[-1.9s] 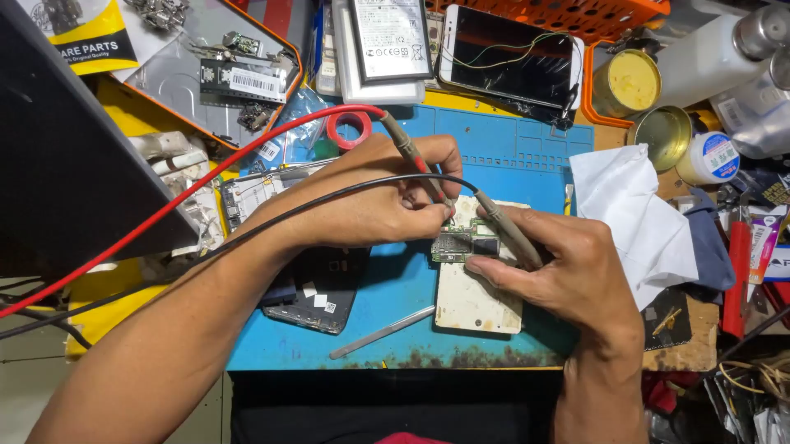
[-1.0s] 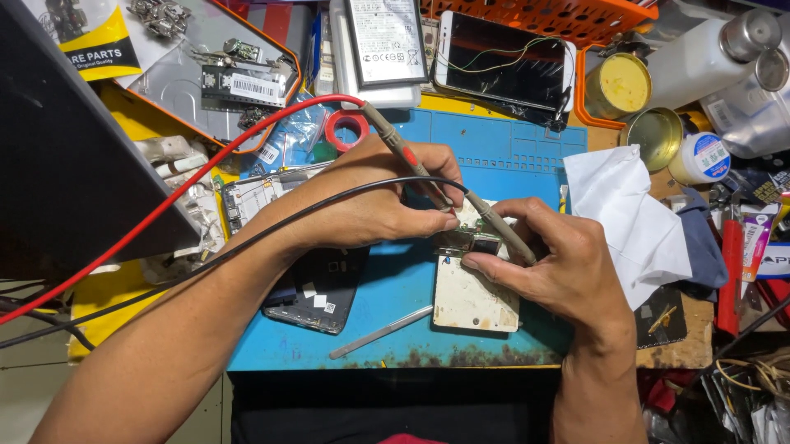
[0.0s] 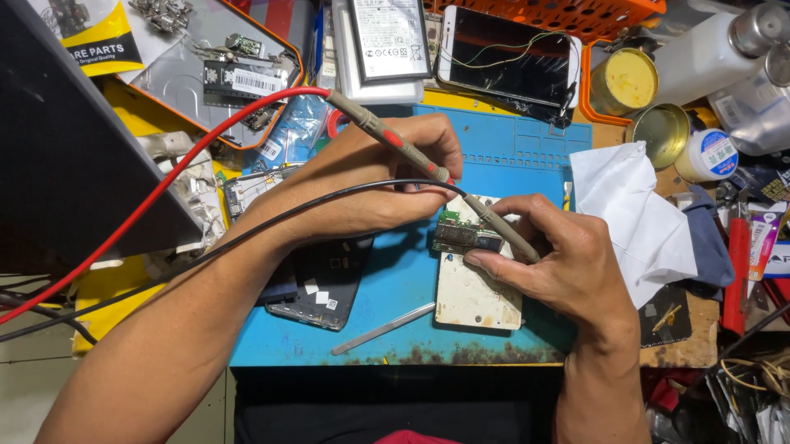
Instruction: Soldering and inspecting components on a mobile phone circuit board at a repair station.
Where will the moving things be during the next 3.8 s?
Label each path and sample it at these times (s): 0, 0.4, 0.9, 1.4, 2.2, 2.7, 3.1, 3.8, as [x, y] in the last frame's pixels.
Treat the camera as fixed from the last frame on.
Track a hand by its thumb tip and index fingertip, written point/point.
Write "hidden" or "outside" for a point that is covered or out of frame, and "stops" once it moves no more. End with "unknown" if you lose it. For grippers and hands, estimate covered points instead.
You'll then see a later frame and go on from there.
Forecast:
black-lead multimeter probe: [502, 228] [503, 229] [503, 226] [503, 224] [502, 224] [501, 224] [594, 250] [604, 254]
left hand: [428, 197]/[445, 190] [428, 206]/[442, 201] [437, 201]/[434, 194] [441, 198]/[437, 194] [440, 201]/[434, 193] [432, 203]/[428, 195] stops
right hand: [470, 261]/[493, 214] [470, 259]/[493, 214] [474, 255]/[499, 214] [474, 253]/[500, 215] [472, 254]/[499, 215] [471, 254]/[499, 215] [567, 245]/[597, 217] [539, 236]/[552, 232]

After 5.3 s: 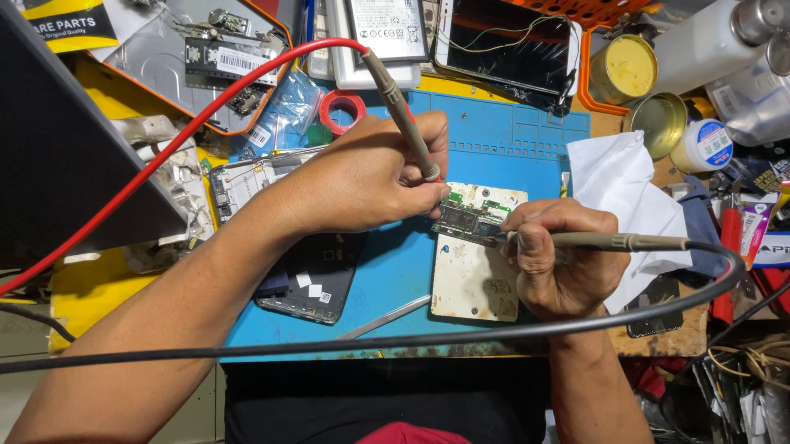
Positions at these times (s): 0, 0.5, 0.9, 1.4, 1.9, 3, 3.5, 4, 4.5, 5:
right hand: [533, 223]/[535, 221] [526, 223]/[531, 223] [525, 224]/[533, 221] [521, 224]/[527, 222] [516, 228]/[521, 225] [522, 232]/[525, 227] [513, 230]/[515, 233] [515, 234]/[517, 237] [514, 233]/[516, 233] [533, 224]/[530, 231]

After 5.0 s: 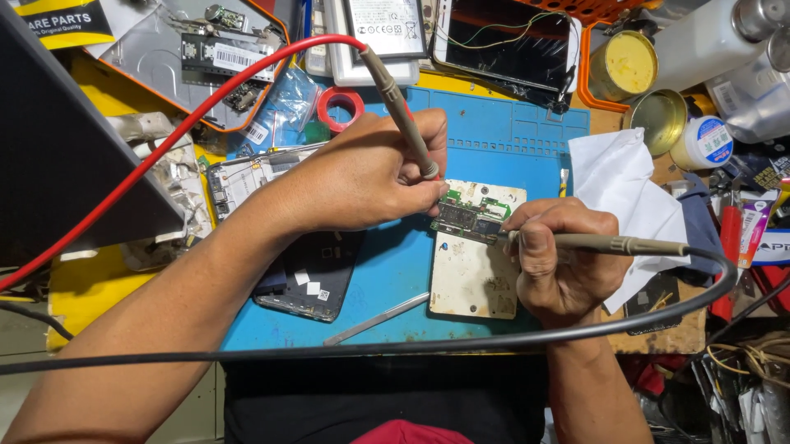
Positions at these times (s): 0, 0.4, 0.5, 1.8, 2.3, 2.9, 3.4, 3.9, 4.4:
black-lead multimeter probe: [595, 244] [587, 244] [587, 244] [624, 237] [600, 245] [594, 248] [586, 246] [568, 260] [605, 240]
right hand: [532, 220]/[529, 227] [526, 222]/[524, 234] [526, 221]/[522, 235] [567, 209]/[562, 203] [540, 220]/[540, 211] [531, 224]/[531, 217] [523, 225]/[520, 215] [506, 243]/[506, 240] [550, 220]/[554, 230]

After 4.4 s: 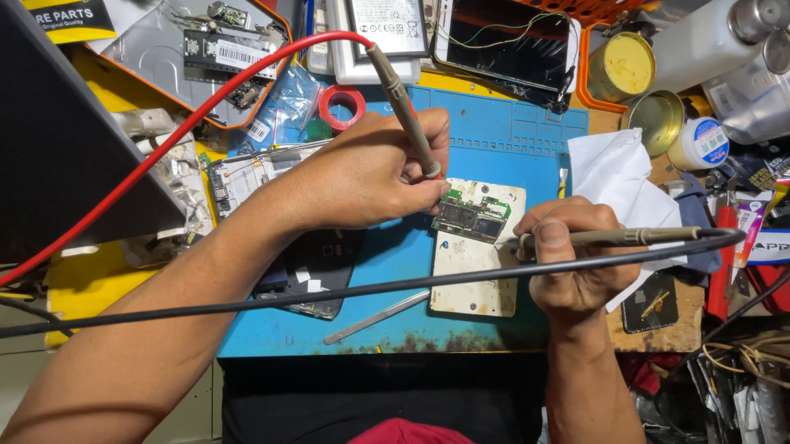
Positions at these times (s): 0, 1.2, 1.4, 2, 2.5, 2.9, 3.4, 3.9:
red-lead multimeter probe: [404, 111] [390, 113] [389, 115] [390, 129] [389, 125] [392, 129] [411, 126] [406, 144]
black-lead multimeter probe: [605, 238] [591, 238] [586, 238] [539, 238] [534, 269] [561, 266] [515, 298] [524, 317]
green phone circuit board: [472, 216] [481, 216] [481, 216] [487, 219] [497, 211] [516, 204] [506, 225] [529, 213]
left hand: [440, 187]/[430, 178] [448, 186]/[437, 179] [448, 188]/[437, 180] [456, 190]/[442, 183] [474, 179]/[461, 171] [490, 178]/[473, 170] [501, 191]/[484, 185] [502, 192]/[497, 196]
right hand: [550, 218]/[554, 228] [539, 214]/[582, 232] [537, 217]/[542, 239] [529, 212]/[535, 191] [514, 229]/[524, 229] [529, 229]/[541, 228] [490, 246]/[522, 227] [519, 262]/[533, 248]

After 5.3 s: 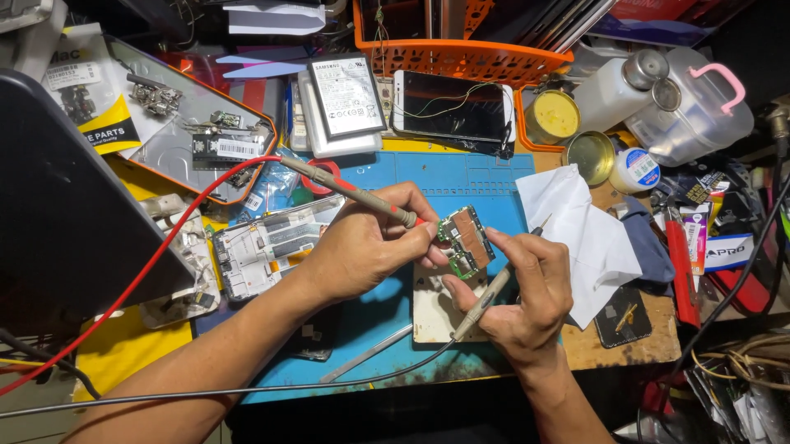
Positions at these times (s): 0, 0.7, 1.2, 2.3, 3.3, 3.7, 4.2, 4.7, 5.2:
red-lead multimeter probe: [349, 191] [366, 228] [352, 221] [345, 250] [331, 298] [343, 286] [338, 282] [339, 237] [352, 229]
black-lead multimeter probe: [486, 300] [493, 305] [524, 316] [503, 330] [493, 342] [491, 336] [494, 331] [480, 335] [463, 315]
green phone circuit board: [465, 242] [467, 240] [473, 250] [475, 249] [484, 256] [476, 254] [471, 254] [465, 252] [444, 288]
left hand: [434, 234]/[439, 233] [435, 224]/[465, 180] [440, 239]/[440, 240] [451, 241]/[454, 235] [450, 256]/[466, 230] [452, 261]/[464, 228] [449, 250]/[460, 236] [454, 244]/[447, 258] [439, 269]/[432, 287]
right hand: [450, 273]/[495, 229] [458, 271]/[488, 224] [488, 263]/[499, 249] [490, 268]/[504, 257] [498, 281]/[502, 276] [495, 281]/[500, 268] [486, 281]/[497, 254] [481, 280]/[489, 273] [468, 275]/[471, 260]

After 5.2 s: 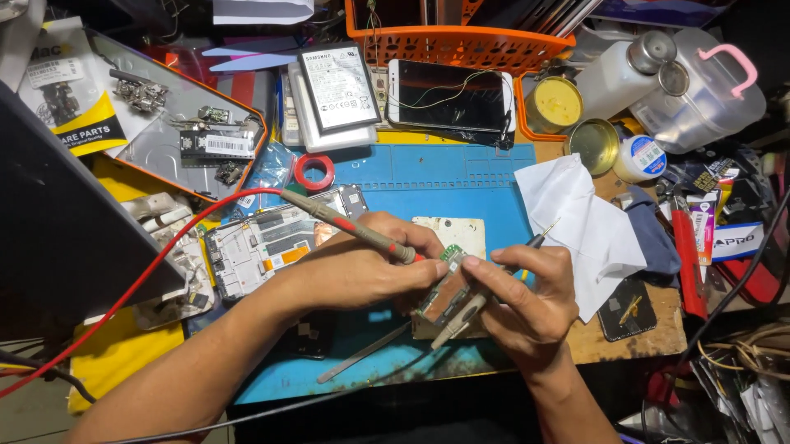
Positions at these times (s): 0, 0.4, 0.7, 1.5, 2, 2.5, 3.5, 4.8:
red-lead multimeter probe: [352, 228] [320, 237] [313, 234] [346, 252] [347, 241] [355, 258] [361, 267] [380, 291]
black-lead multimeter probe: [467, 314] [463, 311] [466, 300] [454, 301] [449, 298] [558, 298] [561, 308] [538, 307]
green phone circuit board: [447, 287] [443, 251] [443, 255] [439, 261] [443, 263] [447, 261] [447, 261] [464, 255]
left hand: [441, 268]/[435, 285] [413, 201]/[424, 202] [405, 204]/[427, 213] [428, 231]/[432, 215] [431, 238]/[431, 230] [419, 267]/[427, 259] [412, 278]/[423, 274] [450, 291]/[460, 279]
right hand: [471, 272]/[474, 257] [467, 271]/[468, 256] [479, 267]/[468, 254] [480, 279]/[450, 262] [485, 272]/[477, 249] [511, 284]/[515, 274] [509, 289]/[514, 282] [504, 289]/[502, 282]

